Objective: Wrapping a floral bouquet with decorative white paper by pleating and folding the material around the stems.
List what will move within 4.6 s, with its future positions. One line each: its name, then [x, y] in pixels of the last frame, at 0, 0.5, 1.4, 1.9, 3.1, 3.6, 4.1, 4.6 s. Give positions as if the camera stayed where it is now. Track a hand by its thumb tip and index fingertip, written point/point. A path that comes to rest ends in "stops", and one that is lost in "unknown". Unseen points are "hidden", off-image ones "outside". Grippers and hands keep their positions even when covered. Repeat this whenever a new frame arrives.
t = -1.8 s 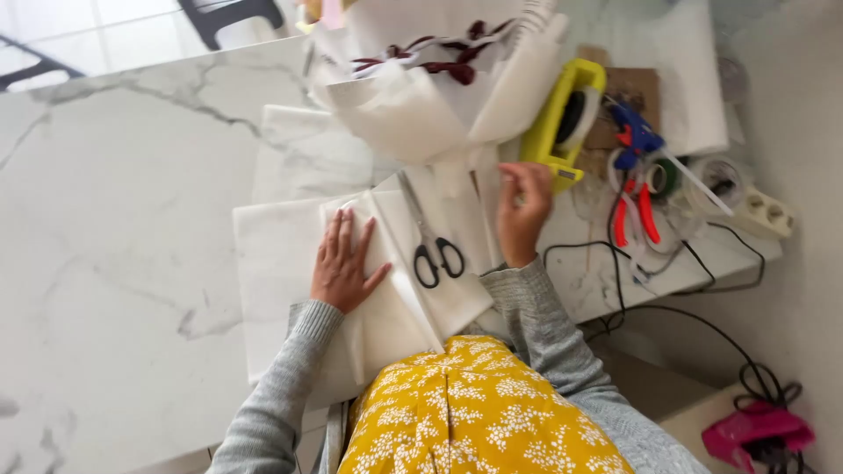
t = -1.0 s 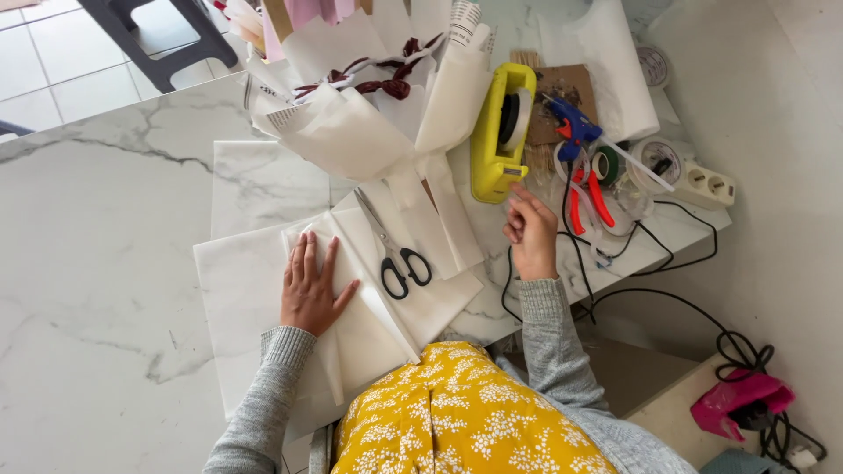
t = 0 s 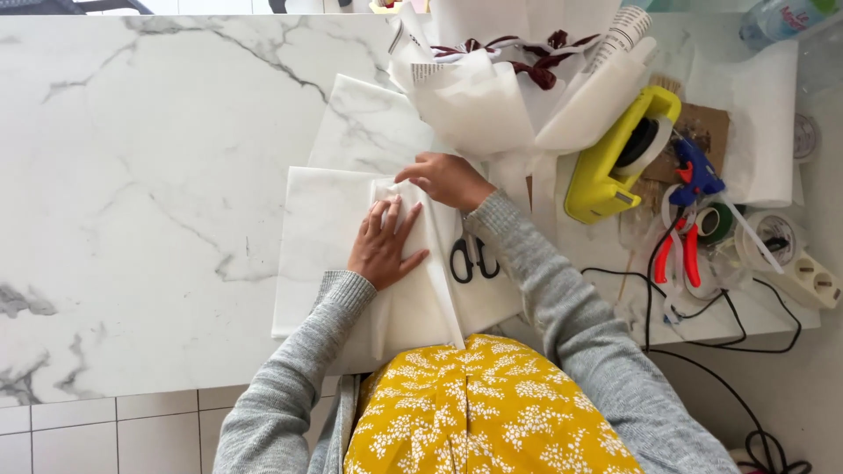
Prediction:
white-wrapped bouquet of dark red flowers: [522, 95] [522, 95] [522, 95] [522, 95] [522, 95] [496, 92] [471, 123] [462, 125]
pleated white paper sheet: [416, 270] [415, 267] [418, 264] [419, 266] [466, 243] [450, 249] [441, 268] [463, 280]
left hand: [427, 251]/[419, 206] [427, 250]/[420, 204] [429, 253]/[422, 208] [422, 232]/[402, 196] [477, 171]/[464, 161] [457, 167]/[443, 157] [450, 190]/[433, 177] [447, 201]/[447, 192]
right hand: [412, 180]/[400, 181] [398, 181]/[388, 187] [437, 184]/[427, 174] [416, 187]/[420, 172] [513, 215]/[531, 194] [484, 199]/[510, 170] [475, 194]/[474, 192] [492, 207]/[487, 204]

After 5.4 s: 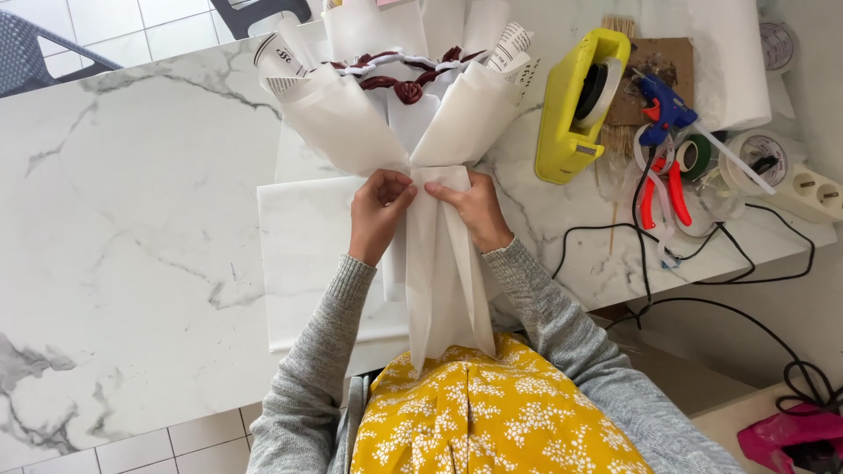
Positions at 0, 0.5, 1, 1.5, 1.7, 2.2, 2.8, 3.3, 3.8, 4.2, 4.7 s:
left hand: [414, 189]/[407, 180] [411, 184]/[403, 174] [421, 207]/[432, 193] [434, 239]/[432, 198] [437, 242]/[434, 199] [427, 241]/[429, 196] [449, 235]/[437, 185] [443, 232]/[435, 185] stops
right hand: [415, 184]/[429, 181] [414, 177]/[429, 180] [430, 176]/[441, 185] [424, 184]/[435, 185] [435, 178]/[441, 183] [433, 181]/[441, 181] [446, 180]/[448, 183] [457, 188]/[462, 179] [582, 168]/[607, 162] [589, 159]/[588, 160] [582, 161]/[582, 166]

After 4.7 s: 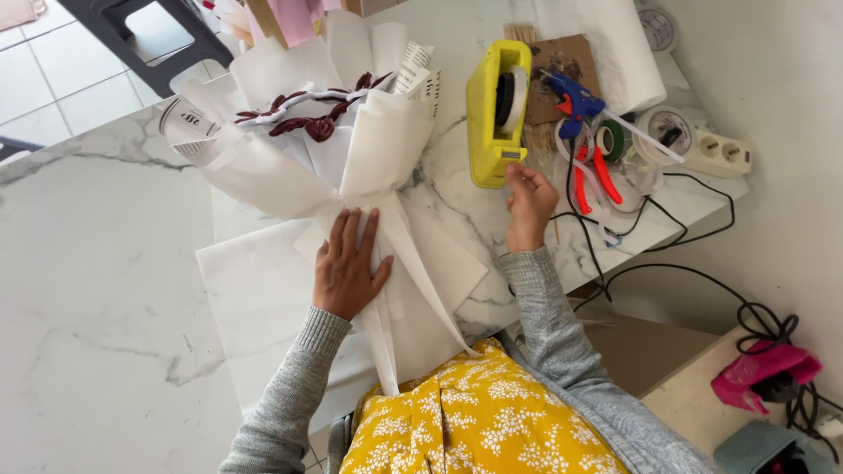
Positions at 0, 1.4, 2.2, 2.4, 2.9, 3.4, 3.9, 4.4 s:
right hand: [511, 165]/[513, 168] [349, 201]/[322, 207] [380, 203]/[356, 208] [381, 205]/[357, 206] [375, 206]/[344, 214] [378, 207]/[341, 210] [378, 206]/[336, 213] [396, 205]/[362, 195]

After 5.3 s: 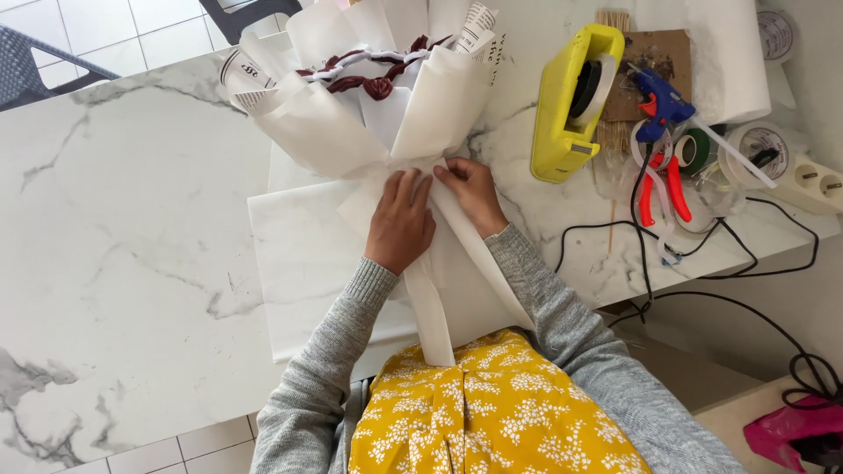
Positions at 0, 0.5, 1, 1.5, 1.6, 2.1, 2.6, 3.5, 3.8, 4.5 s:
pleated white paper sheet: [450, 263] [455, 258] [449, 255] [453, 255] [453, 254] [456, 252] [454, 253] [459, 252] [453, 254] [453, 246]
left hand: [426, 209]/[429, 176] [426, 181]/[427, 169] [427, 180]/[426, 169] [427, 180]/[424, 166] [426, 180]/[424, 167] [425, 185]/[426, 170] [422, 185]/[425, 169] [427, 180]/[424, 170] stops
right hand: [434, 167]/[435, 167] [427, 163]/[431, 164] [430, 167]/[432, 169] [427, 167]/[429, 166] [428, 170]/[428, 167] [427, 169]/[427, 165] [429, 169]/[427, 163] [446, 178]/[440, 159] [485, 277]/[490, 255] [440, 321]/[460, 318]

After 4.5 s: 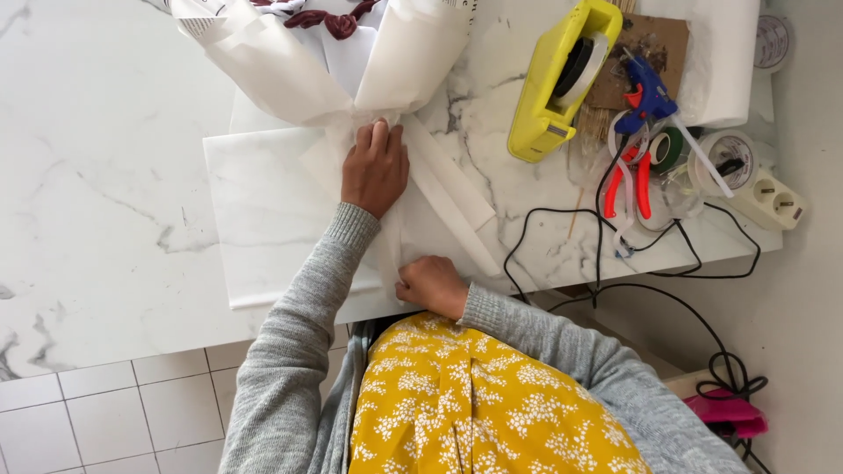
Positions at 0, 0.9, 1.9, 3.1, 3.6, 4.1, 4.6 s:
left hand: [402, 147]/[396, 129] [410, 159]/[398, 132] [418, 167]/[398, 131] [413, 168]/[396, 136] stops
right hand: [393, 288]/[413, 288] [567, 145]/[575, 144] [542, 157]/[540, 161] [398, 133]/[396, 132] [386, 120]/[401, 122] [389, 123]/[413, 121] [411, 127]/[417, 129]

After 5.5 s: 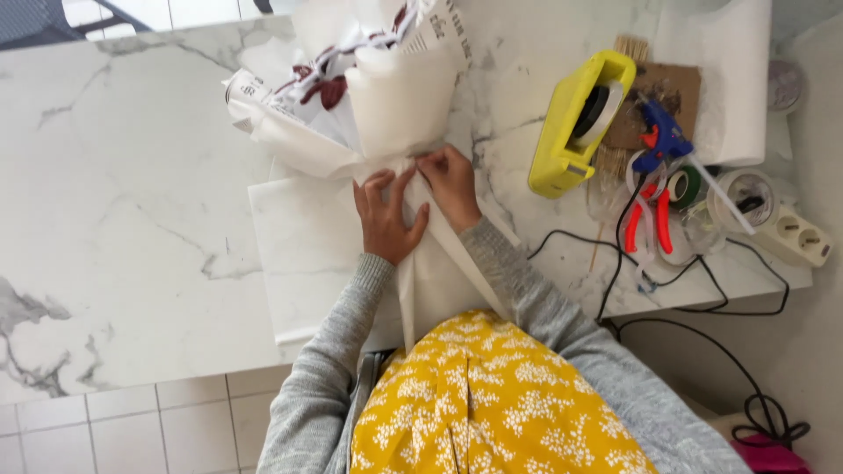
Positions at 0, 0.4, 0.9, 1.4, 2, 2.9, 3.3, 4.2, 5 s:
white-wrapped bouquet of dark red flowers: [358, 103] [368, 102] [363, 101] [361, 106] [341, 114] [314, 122] [312, 121] [302, 121] [302, 123]
pleated white paper sheet: [437, 257] [444, 254] [435, 259] [428, 264] [424, 269] [416, 273] stops
left hand: [428, 204]/[410, 170] [442, 204]/[430, 170] [431, 211]/[416, 178] [424, 206]/[412, 179] [407, 199]/[397, 184] [388, 207]/[383, 178] [387, 208]/[382, 178] stops
right hand: [422, 159]/[428, 163] [435, 158]/[435, 162] [424, 161]/[425, 165] [418, 166]/[425, 166] [406, 172]/[409, 168] [401, 174]/[395, 169] [403, 170]/[393, 165] [416, 172]/[399, 133] [408, 174]/[403, 173]

